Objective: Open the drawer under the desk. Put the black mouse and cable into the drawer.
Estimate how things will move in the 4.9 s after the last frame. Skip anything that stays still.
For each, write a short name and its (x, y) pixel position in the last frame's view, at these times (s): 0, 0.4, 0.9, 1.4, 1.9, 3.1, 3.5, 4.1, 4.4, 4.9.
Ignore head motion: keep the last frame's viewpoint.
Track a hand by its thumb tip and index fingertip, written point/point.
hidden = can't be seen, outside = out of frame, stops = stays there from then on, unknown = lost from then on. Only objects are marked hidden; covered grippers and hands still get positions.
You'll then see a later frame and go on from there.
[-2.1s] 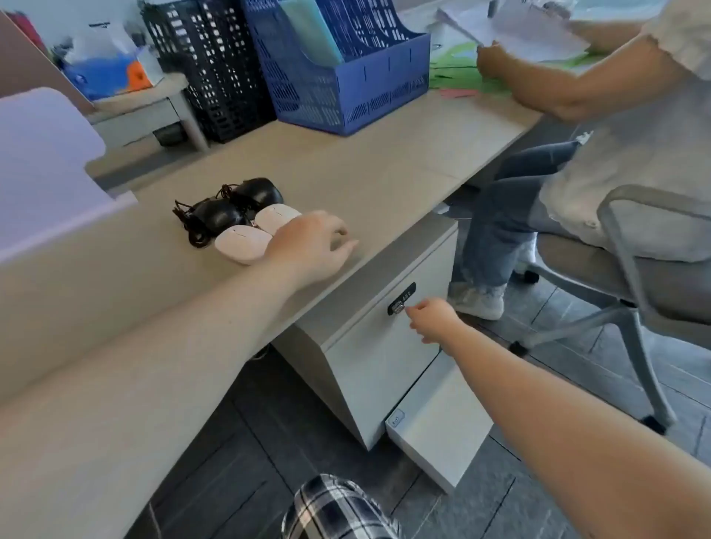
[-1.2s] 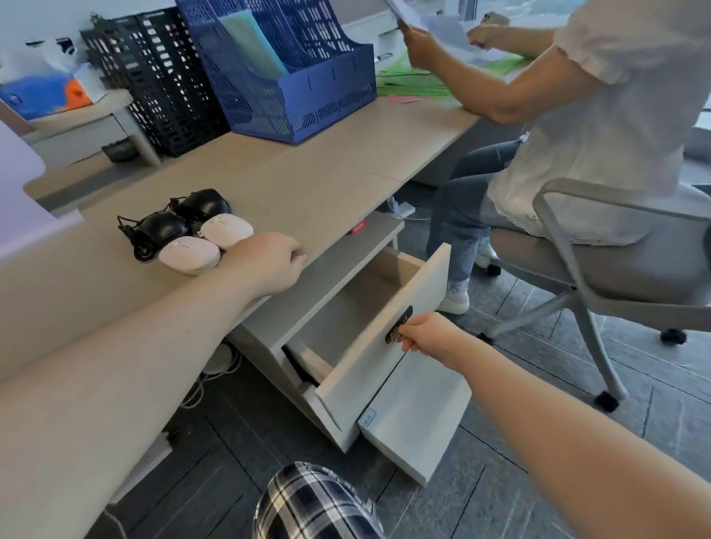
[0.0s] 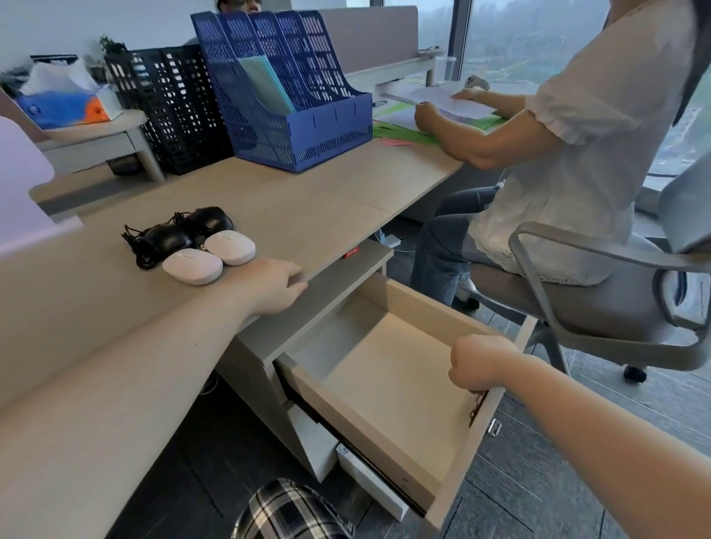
black wired mouse with cable: (161, 242) (161, 242) (161, 242) (165, 237) (153, 236) (153, 216) (214, 202) (344, 306) (339, 336) (360, 353)
black wired mouse with cable: (207, 223) (207, 223) (207, 223) (195, 219) (208, 218) (220, 192) (286, 166) (404, 291) (389, 322) (377, 326)
left hand: (304, 280)/(291, 275) (298, 274)/(290, 277) (158, 223)/(152, 231) (195, 232)/(172, 231) (187, 232)/(156, 228) (165, 221)/(149, 206) (222, 211)/(214, 184) (363, 329)/(359, 292) (356, 357)/(350, 333) (387, 367)/(360, 341)
right hand: (462, 368)/(477, 377) (438, 337)/(442, 349) (264, 214)/(261, 216) (191, 222)/(193, 198) (201, 226)/(211, 205) (212, 201)/(226, 183) (275, 170)/(287, 153) (396, 299)/(397, 270) (381, 329)/(379, 300) (374, 335)/(371, 308)

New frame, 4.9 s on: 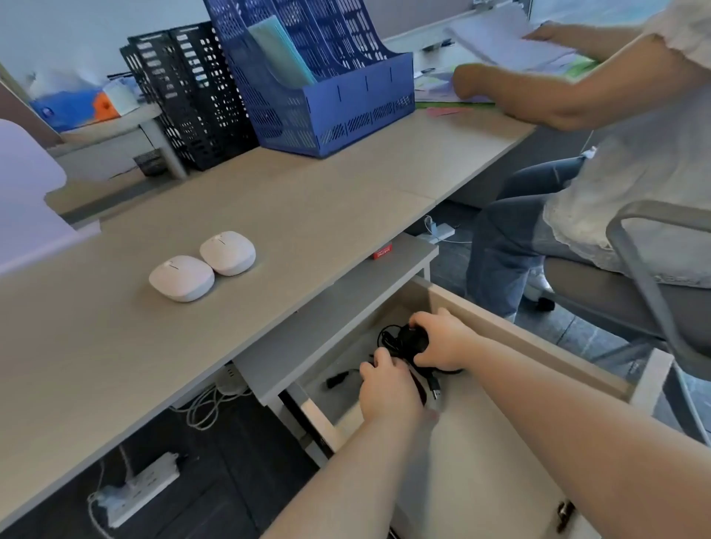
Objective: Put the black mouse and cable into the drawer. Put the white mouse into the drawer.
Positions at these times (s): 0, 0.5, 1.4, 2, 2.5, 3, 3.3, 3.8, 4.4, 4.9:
black wired mouse with cable: (394, 380) (387, 379) (370, 384) stops
white wireless mouse: (181, 278) (181, 278) (181, 278) (185, 271) (181, 269) (230, 261) (286, 302) (370, 364) (460, 429) (462, 435)
white wireless mouse: (228, 252) (228, 252) (228, 252) (228, 252) (222, 245) (284, 224) (397, 274) (466, 383) (475, 398) (475, 400)
left hand: (428, 403)/(394, 364) (431, 393)/(386, 365) (366, 320)/(354, 329) (226, 277)/(177, 266) (218, 280)/(173, 258) (277, 277)/(220, 241) (401, 348)/(324, 296) (480, 453)/(418, 391) (490, 454)/(431, 394) (503, 467)/(428, 397)
right hand: (412, 359)/(409, 321) (412, 361)/(407, 327) (394, 290)/(401, 294) (222, 257)/(234, 217) (214, 259)/(226, 213) (277, 252)/(292, 193) (387, 304)/(397, 242) (465, 402)/(460, 348) (478, 420)/(470, 373) (469, 424)/(464, 361)

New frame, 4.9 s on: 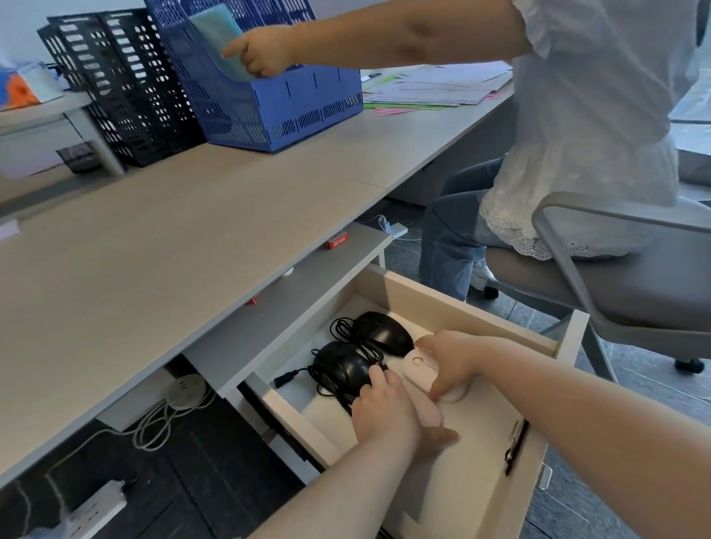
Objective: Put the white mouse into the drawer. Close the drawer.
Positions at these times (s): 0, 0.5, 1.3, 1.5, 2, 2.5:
light wooden drawer with lock: (422, 406) (422, 406) (397, 408) (369, 398) (318, 351) (306, 332)
white wireless mouse: (420, 405) (401, 424) (401, 424) (401, 424) hidden hidden
left hand: (458, 432)/(388, 377) (433, 373)/(384, 347) (215, 297)/(211, 287) (210, 289)/(203, 311) (190, 260)/(187, 276) (187, 256)/(188, 269)
right hand: (426, 397)/(419, 342) (422, 357)/(423, 333) (510, 333)/(518, 319) (466, 319)/(460, 322) (376, 271)/(381, 274) (365, 273)/(356, 274)

